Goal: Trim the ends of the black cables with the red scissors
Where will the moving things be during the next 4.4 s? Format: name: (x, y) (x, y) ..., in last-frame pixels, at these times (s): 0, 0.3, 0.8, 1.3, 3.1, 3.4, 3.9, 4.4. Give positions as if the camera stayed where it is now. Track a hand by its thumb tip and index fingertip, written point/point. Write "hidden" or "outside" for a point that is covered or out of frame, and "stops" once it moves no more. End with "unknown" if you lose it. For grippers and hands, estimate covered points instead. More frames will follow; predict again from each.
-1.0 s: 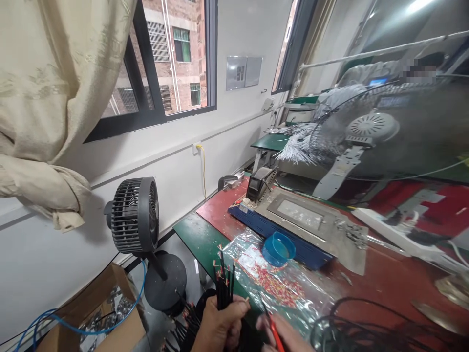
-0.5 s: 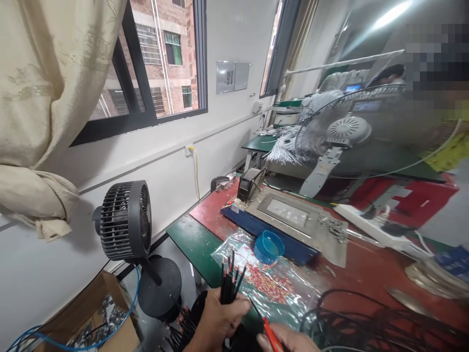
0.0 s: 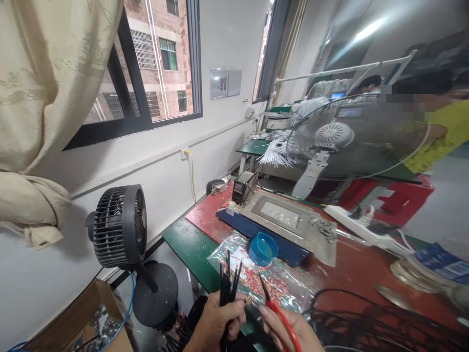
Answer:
red scissors: hidden (267, 309) (265, 316) (266, 318) (260, 317) (261, 316) (264, 310) (267, 304)
left hand: (244, 299)/(246, 302) (245, 308)/(245, 320) (245, 312)/(249, 332) (244, 311)/(248, 326) (241, 309)/(245, 331) (242, 313)/(247, 331) (240, 306)/(243, 314) (240, 307)/(244, 313)

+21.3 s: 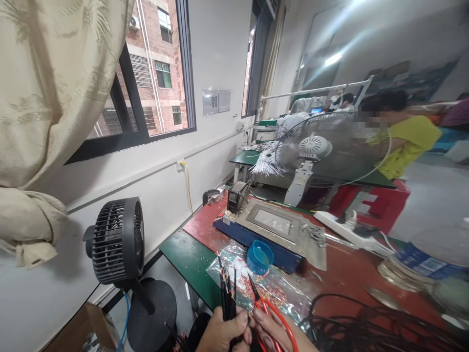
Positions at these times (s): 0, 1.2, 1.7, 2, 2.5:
red scissors: (267, 313) (270, 328) (271, 329) (270, 320) (266, 321)
bundle of black cables: (228, 301) (233, 307) (233, 312) (227, 303) (227, 304)
left hand: (245, 311)/(247, 328) (252, 326)/(253, 342) (252, 329)/(249, 344) (246, 311)/(247, 328) (245, 312)/(249, 335)

